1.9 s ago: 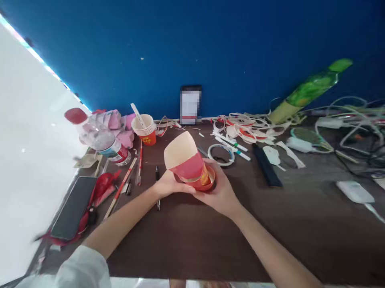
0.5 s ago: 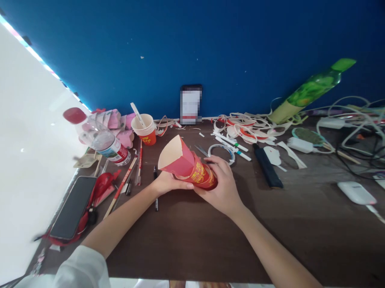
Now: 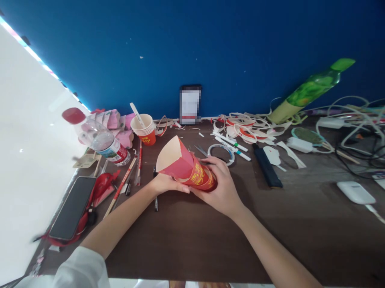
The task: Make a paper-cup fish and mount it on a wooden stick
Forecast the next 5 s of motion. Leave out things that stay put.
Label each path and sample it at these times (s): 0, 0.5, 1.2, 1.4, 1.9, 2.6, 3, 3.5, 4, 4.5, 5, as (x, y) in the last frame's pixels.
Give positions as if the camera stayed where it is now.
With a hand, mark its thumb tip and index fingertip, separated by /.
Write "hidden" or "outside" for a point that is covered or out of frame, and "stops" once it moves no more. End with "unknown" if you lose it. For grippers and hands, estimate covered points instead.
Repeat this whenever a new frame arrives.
red paper-cup fish: (188, 167) (188, 167) (186, 169) (185, 166) (184, 162) (184, 163) (184, 163) (183, 162) stops
left hand: (190, 191)/(196, 161) (189, 193)/(198, 158) (193, 190)/(195, 168) (191, 185)/(191, 165) (188, 180)/(188, 163) (191, 183)/(191, 159) (191, 183)/(190, 160) (189, 181)/(189, 159) (189, 180)/(189, 162) (189, 179)/(187, 158) (187, 176)/(186, 162)
right hand: (190, 186)/(198, 168) (190, 186)/(199, 168) (194, 181)/(201, 168) (191, 182)/(204, 157) (190, 184)/(204, 157) (195, 180)/(202, 164) (193, 180)/(202, 165) (193, 182)/(203, 161) (195, 180)/(201, 158) (194, 179)/(204, 157) (189, 183)/(200, 165)

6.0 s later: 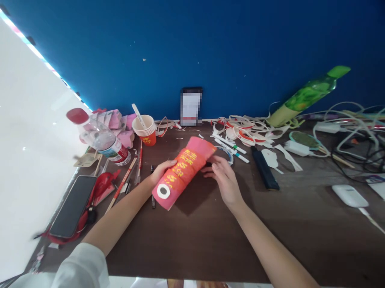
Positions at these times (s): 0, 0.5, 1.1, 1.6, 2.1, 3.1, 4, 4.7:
red paper-cup fish: (183, 171) (191, 165) (180, 159) (180, 159) (181, 158) (192, 158) stops
left hand: (176, 161)/(188, 168) (164, 149)/(184, 153) (149, 148)/(151, 147) (154, 149)/(155, 147) (168, 171)/(164, 149) (174, 170)/(174, 149) (177, 168)/(178, 152) (171, 162)/(175, 148)
right hand: (212, 163)/(208, 158) (218, 162)/(219, 159) (204, 167)/(210, 169) (208, 167)/(210, 164) (211, 166)/(211, 162) (215, 166)/(218, 169) (215, 163)/(219, 164) (207, 171)/(208, 164)

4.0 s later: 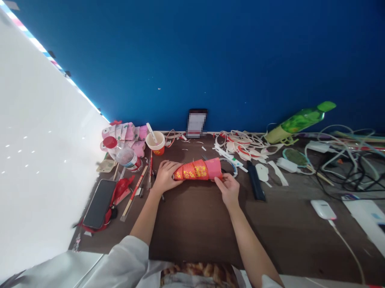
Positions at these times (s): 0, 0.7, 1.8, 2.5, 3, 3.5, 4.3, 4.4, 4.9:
red paper-cup fish: (195, 170) (194, 172) (196, 188) (192, 173) (188, 176) stops
left hand: (182, 178)/(184, 165) (178, 173)/(182, 162) (186, 179)/(189, 171) (179, 167)/(183, 161) (189, 174)/(191, 171) (189, 175)/(191, 172) stops
right hand: (215, 178)/(218, 178) (207, 184)/(208, 176) (194, 169)/(189, 171) (198, 164)/(197, 161) (197, 165)/(197, 164) (197, 165)/(203, 155) (194, 166)/(202, 159) (193, 167)/(200, 158) (192, 168)/(194, 160)

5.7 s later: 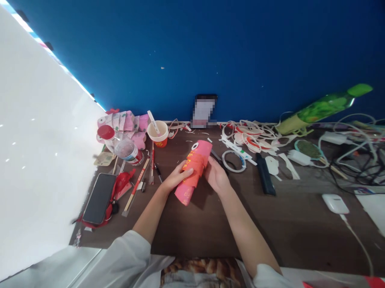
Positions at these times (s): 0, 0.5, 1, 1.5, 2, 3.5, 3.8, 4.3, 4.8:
red paper-cup fish: (194, 170) (197, 168) (194, 172) (194, 173) (192, 173) (190, 162) stops
left hand: (193, 169)/(194, 162) (183, 158)/(187, 160) (187, 163)/(186, 156) (188, 165)/(185, 156) (189, 165)/(184, 157) (187, 170)/(182, 152) (186, 172)/(182, 152) stops
right hand: (206, 158)/(203, 154) (203, 165)/(203, 157) (201, 167)/(200, 161) (198, 170)/(199, 164) (200, 169)/(199, 164) (193, 179)/(201, 155) (192, 179)/(200, 157) (192, 180)/(199, 158) (192, 182)/(197, 159)

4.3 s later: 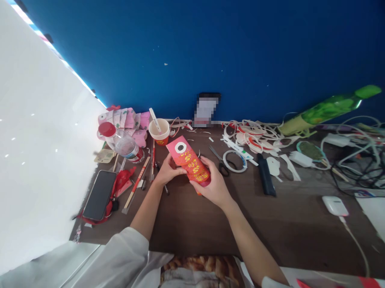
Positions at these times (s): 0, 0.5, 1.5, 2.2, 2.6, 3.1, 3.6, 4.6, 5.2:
red paper-cup fish: (190, 163) (190, 164) (188, 169) stops
left hand: (187, 172)/(181, 153) (188, 173)/(181, 151) (179, 164)/(182, 154) (179, 160)/(183, 156) stops
right hand: (193, 180)/(201, 157) (193, 181)/(199, 158) (190, 184)/(196, 159) (189, 180)/(192, 163) stops

